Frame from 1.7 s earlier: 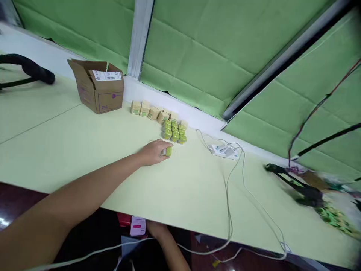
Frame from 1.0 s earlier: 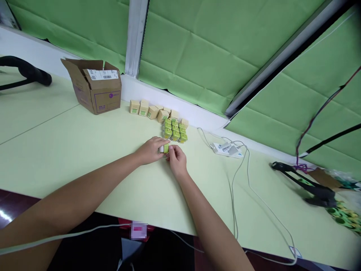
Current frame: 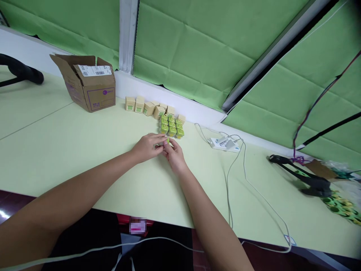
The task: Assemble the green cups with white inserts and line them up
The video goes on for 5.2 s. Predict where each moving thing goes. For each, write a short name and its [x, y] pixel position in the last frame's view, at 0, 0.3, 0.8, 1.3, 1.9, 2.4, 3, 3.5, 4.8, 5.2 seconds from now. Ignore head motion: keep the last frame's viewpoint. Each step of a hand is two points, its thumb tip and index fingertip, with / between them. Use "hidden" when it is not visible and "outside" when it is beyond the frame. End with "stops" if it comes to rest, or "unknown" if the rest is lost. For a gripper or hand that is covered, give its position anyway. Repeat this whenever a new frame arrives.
left hand: [162, 146]/[168, 140] [162, 146]/[168, 140] [161, 146]/[166, 142] [164, 146]/[169, 139] [162, 145]/[163, 136] [158, 151]/[161, 149] [159, 149]/[160, 142] [165, 148]/[168, 150] [162, 149]/[161, 151] [161, 147]/[160, 150]

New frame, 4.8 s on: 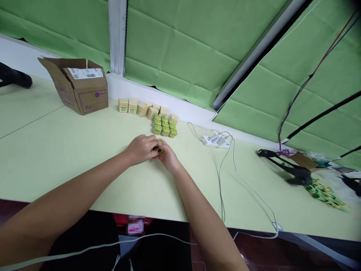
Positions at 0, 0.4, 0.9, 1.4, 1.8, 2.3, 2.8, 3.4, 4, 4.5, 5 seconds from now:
small yellow ring piece: hidden hidden hidden [144, 136] [147, 133] [152, 134] [152, 134] [150, 133] [150, 135] [154, 147] [155, 144]
left hand: [155, 148]/[155, 150] [155, 147]/[154, 149] [154, 147]/[153, 148] [147, 140]/[146, 140] [144, 133]/[142, 134] [152, 134]/[149, 136] [151, 133]/[150, 136] [150, 132]/[150, 135] [152, 132]/[148, 135] [154, 149]/[154, 147] [155, 147]/[157, 145]
right hand: [157, 143]/[153, 143] [156, 143]/[153, 141] [156, 143]/[153, 142] [166, 139]/[163, 138] [166, 140]/[162, 139] [165, 141]/[162, 139] [165, 141]/[162, 139] [164, 141]/[161, 140] [164, 143]/[162, 142] [163, 149]/[161, 147] [159, 143]/[158, 145]

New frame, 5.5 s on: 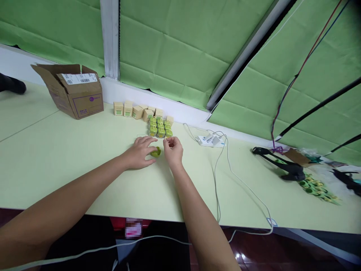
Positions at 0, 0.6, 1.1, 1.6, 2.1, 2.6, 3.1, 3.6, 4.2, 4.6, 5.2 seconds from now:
green cup: [156, 152] [152, 143] [151, 143] [151, 147] [151, 147] [150, 146] [150, 145] [150, 144] [152, 147] stops
small yellow ring piece: [165, 139] [163, 138] [156, 143] hidden hidden hidden hidden hidden hidden hidden hidden
left hand: [155, 160]/[157, 153] [151, 147]/[153, 144] [150, 148]/[156, 138] [149, 149]/[159, 142] [148, 148]/[158, 139] [149, 148]/[160, 143] [149, 148]/[161, 141] [148, 147]/[158, 138] [149, 149]/[161, 141] [150, 150]/[163, 142] [153, 151]/[161, 140]
right hand: [165, 139]/[166, 141] [164, 139]/[165, 137] [156, 145]/[154, 144] [155, 146]/[151, 147] [153, 147]/[149, 146] [153, 147]/[150, 149] [155, 145]/[151, 149] [154, 144]/[152, 141] [154, 145]/[156, 141] [154, 145]/[154, 143] [153, 143]/[154, 145]

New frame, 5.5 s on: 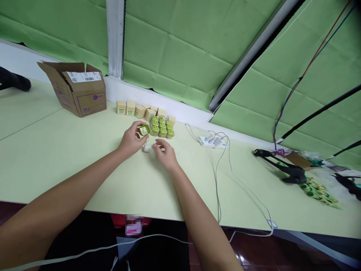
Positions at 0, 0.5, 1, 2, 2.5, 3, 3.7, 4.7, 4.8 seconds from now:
green cup: [144, 130] [147, 135] [151, 139] [151, 141] [151, 142] [155, 136] [155, 138] [143, 132] [143, 132]
white insert: [147, 148] [160, 139] [157, 139] [156, 141] [156, 141] [160, 139] [158, 139] [146, 140] [145, 140]
left hand: [148, 136]/[146, 125] [148, 140]/[151, 131] [151, 143]/[154, 132] [155, 146]/[157, 135] [153, 147]/[156, 136] [159, 140]/[157, 129] [157, 138]/[158, 131] [148, 136]/[146, 128] [148, 136]/[147, 128]
right hand: [154, 144]/[155, 140] [161, 138]/[160, 134] [157, 139]/[160, 136] [156, 142]/[157, 138] [155, 142]/[155, 140] [159, 138]/[160, 136] [157, 139]/[159, 136] [150, 145]/[152, 141] [150, 145]/[152, 141]

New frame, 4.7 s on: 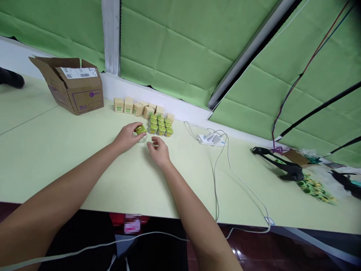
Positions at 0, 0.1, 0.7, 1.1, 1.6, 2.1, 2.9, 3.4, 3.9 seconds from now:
green cup: [140, 130] [141, 130] [144, 137] [149, 142] [148, 146] [148, 147] [148, 147] [148, 143] [146, 142]
white insert: [143, 139] [143, 139] [149, 143] [148, 146] [148, 149] [147, 152] [147, 153] [147, 149] hidden
small yellow ring piece: hidden hidden [143, 133] [150, 140] hidden hidden hidden hidden hidden
left hand: [146, 134]/[144, 126] [146, 135]/[144, 126] [151, 138]/[148, 134] [153, 148]/[154, 141] [152, 153]/[153, 144] [152, 149]/[151, 144] stops
right hand: [148, 144]/[150, 139] [148, 144]/[150, 139] [143, 148]/[148, 140] [145, 155]/[147, 139] [147, 157]/[148, 141] outside [130, 210]/[128, 205] [150, 150]/[146, 156] [148, 140]/[146, 140]

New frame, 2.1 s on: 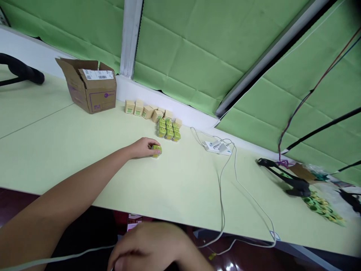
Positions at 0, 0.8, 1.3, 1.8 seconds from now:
right hand: outside [134, 211]/[131, 206] [164, 153]/[159, 159] [158, 143]/[156, 143]

